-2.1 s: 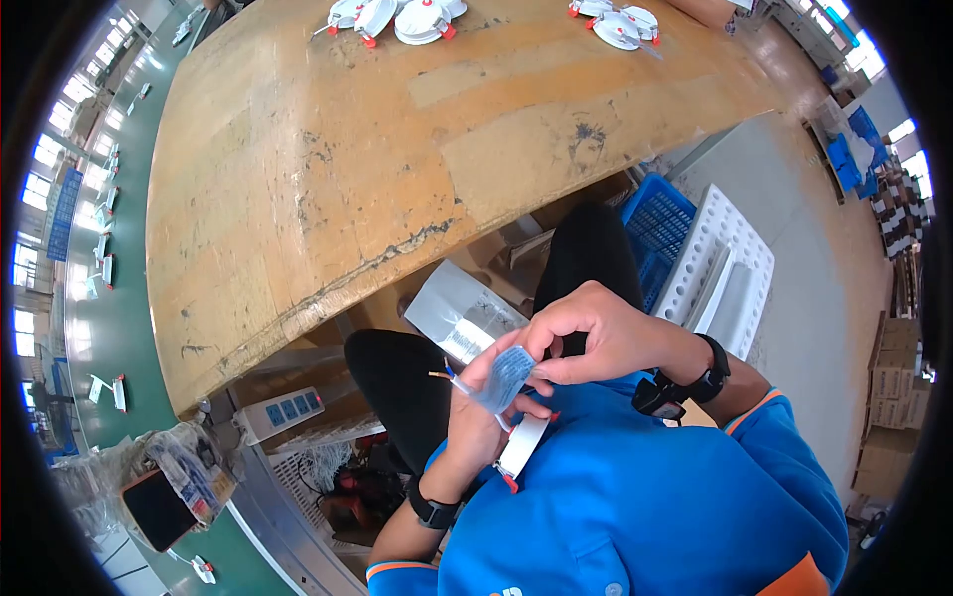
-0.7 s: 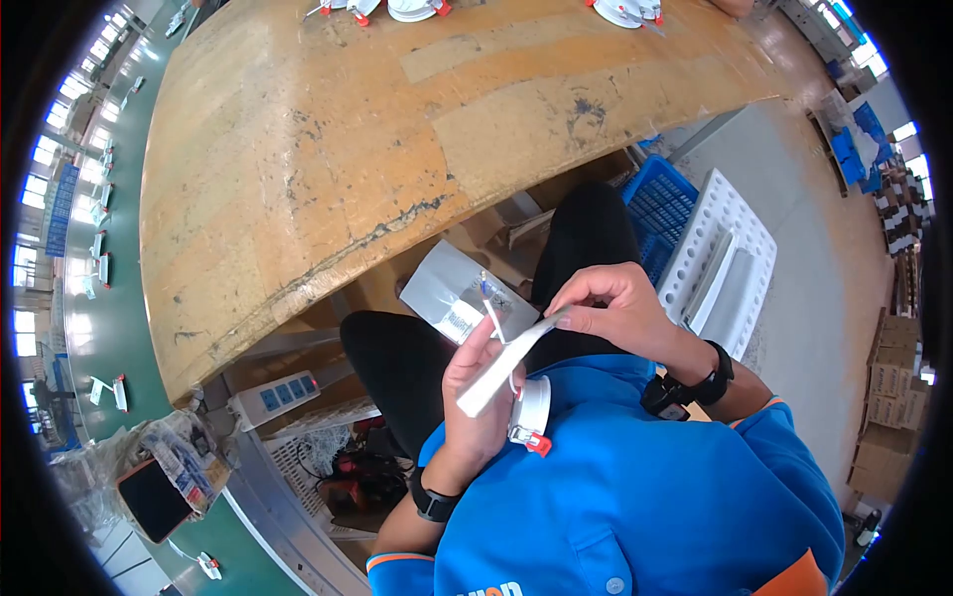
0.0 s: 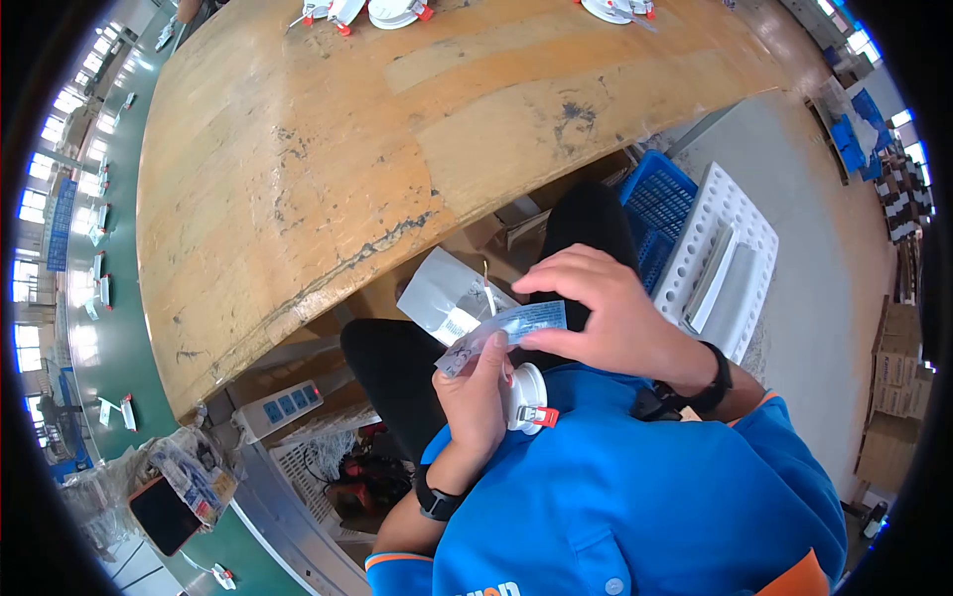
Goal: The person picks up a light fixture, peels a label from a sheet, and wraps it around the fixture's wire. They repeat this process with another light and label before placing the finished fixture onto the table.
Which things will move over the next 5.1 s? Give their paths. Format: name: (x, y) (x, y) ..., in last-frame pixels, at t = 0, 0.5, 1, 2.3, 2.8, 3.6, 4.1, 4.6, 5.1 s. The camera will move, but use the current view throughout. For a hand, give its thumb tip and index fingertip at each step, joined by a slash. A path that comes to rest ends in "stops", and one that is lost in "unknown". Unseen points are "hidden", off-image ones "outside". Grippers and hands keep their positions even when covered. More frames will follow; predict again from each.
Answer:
white round light fixture with red clips and wire: (526, 398) (514, 401) (527, 407) (535, 395) (534, 396) (535, 397) (542, 403) (546, 390) (533, 382)
silver printed label: (502, 334) (463, 383) (510, 367) (511, 328) (510, 329) (509, 330) (532, 342) (541, 336) (509, 326)
left hand: (497, 338)/(498, 334) (493, 344)/(484, 324) (502, 361)/(498, 332) (507, 339)/(519, 332) (506, 337)/(518, 331) (503, 336)/(517, 334) (520, 350)/(535, 346) (519, 339)/(524, 328) (506, 340)/(517, 329)
right hand: (541, 338)/(536, 292) (513, 380)/(518, 373) (507, 362)/(512, 350) (532, 311)/(535, 306) unknown

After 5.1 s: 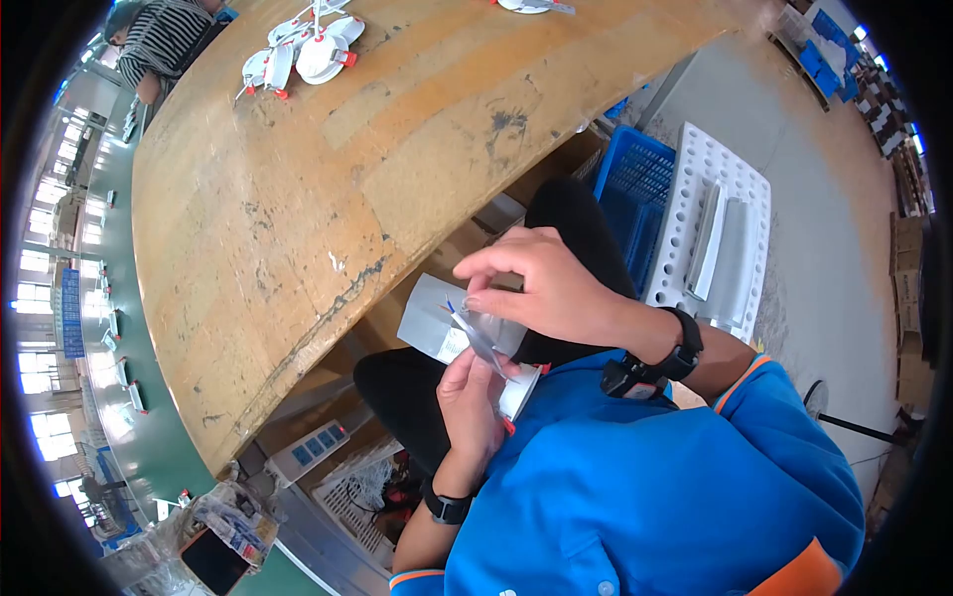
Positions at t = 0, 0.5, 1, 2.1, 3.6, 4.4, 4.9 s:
silver printed label: (484, 344) (485, 324) (487, 328) (482, 331) (485, 339) (491, 340) (493, 335)
right hand: (479, 300)/(474, 279) (514, 369)/(522, 352) (519, 320)/(520, 317) (520, 332)/(526, 330) (518, 332)/(526, 328) (513, 348)/(501, 327) (506, 349)/(497, 334)

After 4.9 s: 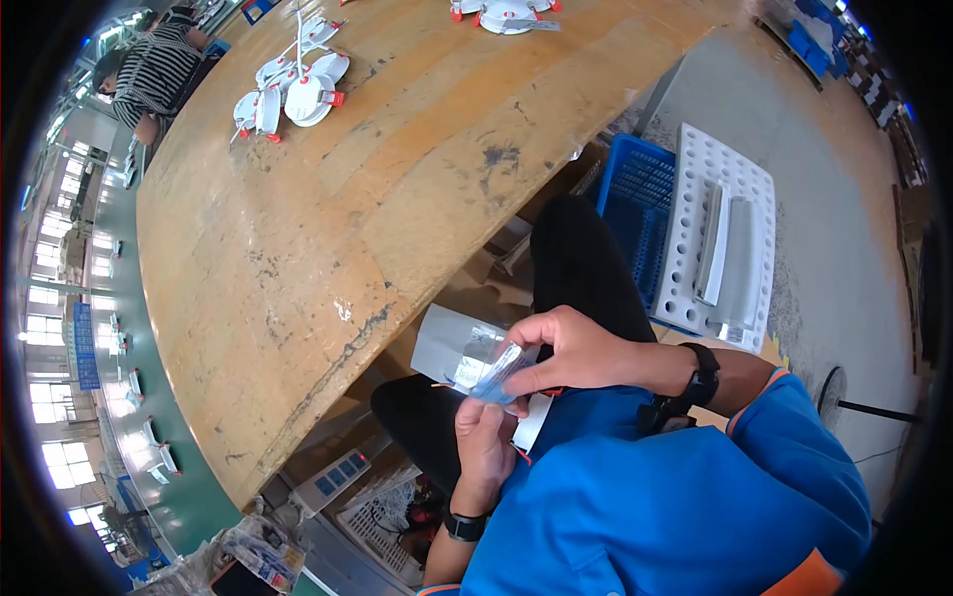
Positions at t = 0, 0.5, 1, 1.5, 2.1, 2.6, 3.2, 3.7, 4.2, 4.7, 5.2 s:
white round light fixture with red clips and wire: (532, 422) (529, 422) (517, 422) (481, 427) (513, 471) (518, 453) (515, 447) (519, 440) (523, 422) (505, 450) (515, 450)
silver printed label: (500, 372) (502, 371) (478, 366) (473, 382) (485, 417) (493, 413) (480, 412) (483, 408) (492, 390) (442, 392) (482, 379)
left hand: (494, 402)/(506, 384) (488, 402)/(502, 397) (481, 403)/(479, 397) (490, 409)/(472, 417) (520, 434)/(527, 406) (522, 419)/(529, 400) (511, 415)/(514, 398) (513, 415)/(517, 398) (526, 408)/(514, 386) (464, 425)/(475, 421) (489, 414)/(493, 402)
right hand: (512, 388)/(504, 372) (521, 335)/(513, 325) (536, 283)/(526, 284) (487, 374)/(487, 380) (481, 400)/(487, 401) (480, 397)/(488, 399) (486, 404)/(494, 404) (486, 406)/(498, 405) (489, 389)/(497, 391) (425, 365)/(410, 354) (469, 385)/(462, 374)

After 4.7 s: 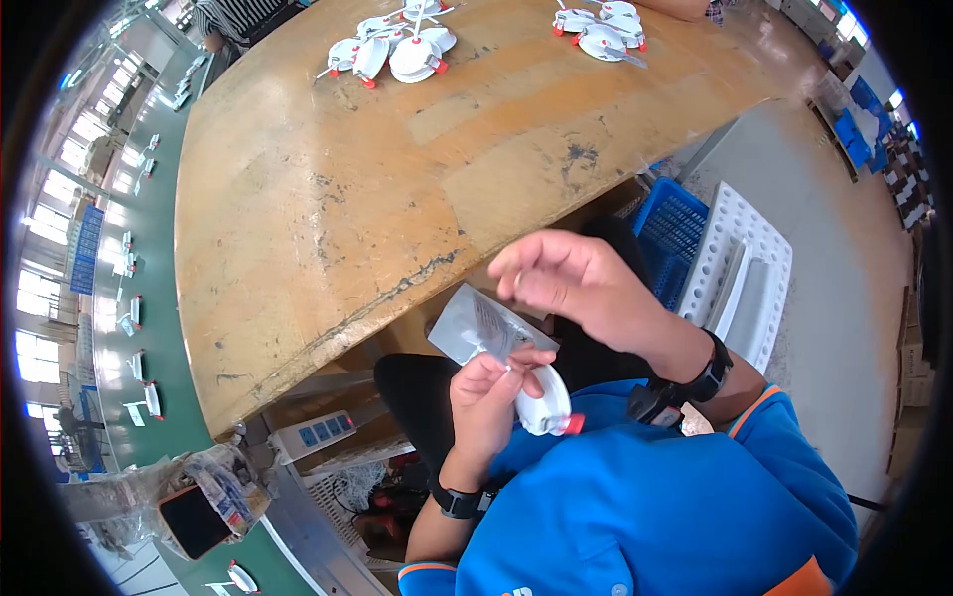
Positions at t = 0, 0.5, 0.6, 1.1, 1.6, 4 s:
silver printed label: (499, 334) (539, 329) (542, 331) (549, 336) (544, 341) hidden
left hand: (513, 369)/(521, 370) (530, 371)/(536, 360) (535, 368)/(538, 358) (531, 371)/(537, 367) (528, 370)/(529, 371) unknown
right hand: (518, 282)/(498, 277) (529, 330)/(519, 323) (527, 337)/(525, 332) (532, 357)/(532, 349) (526, 346)/(528, 341) unknown

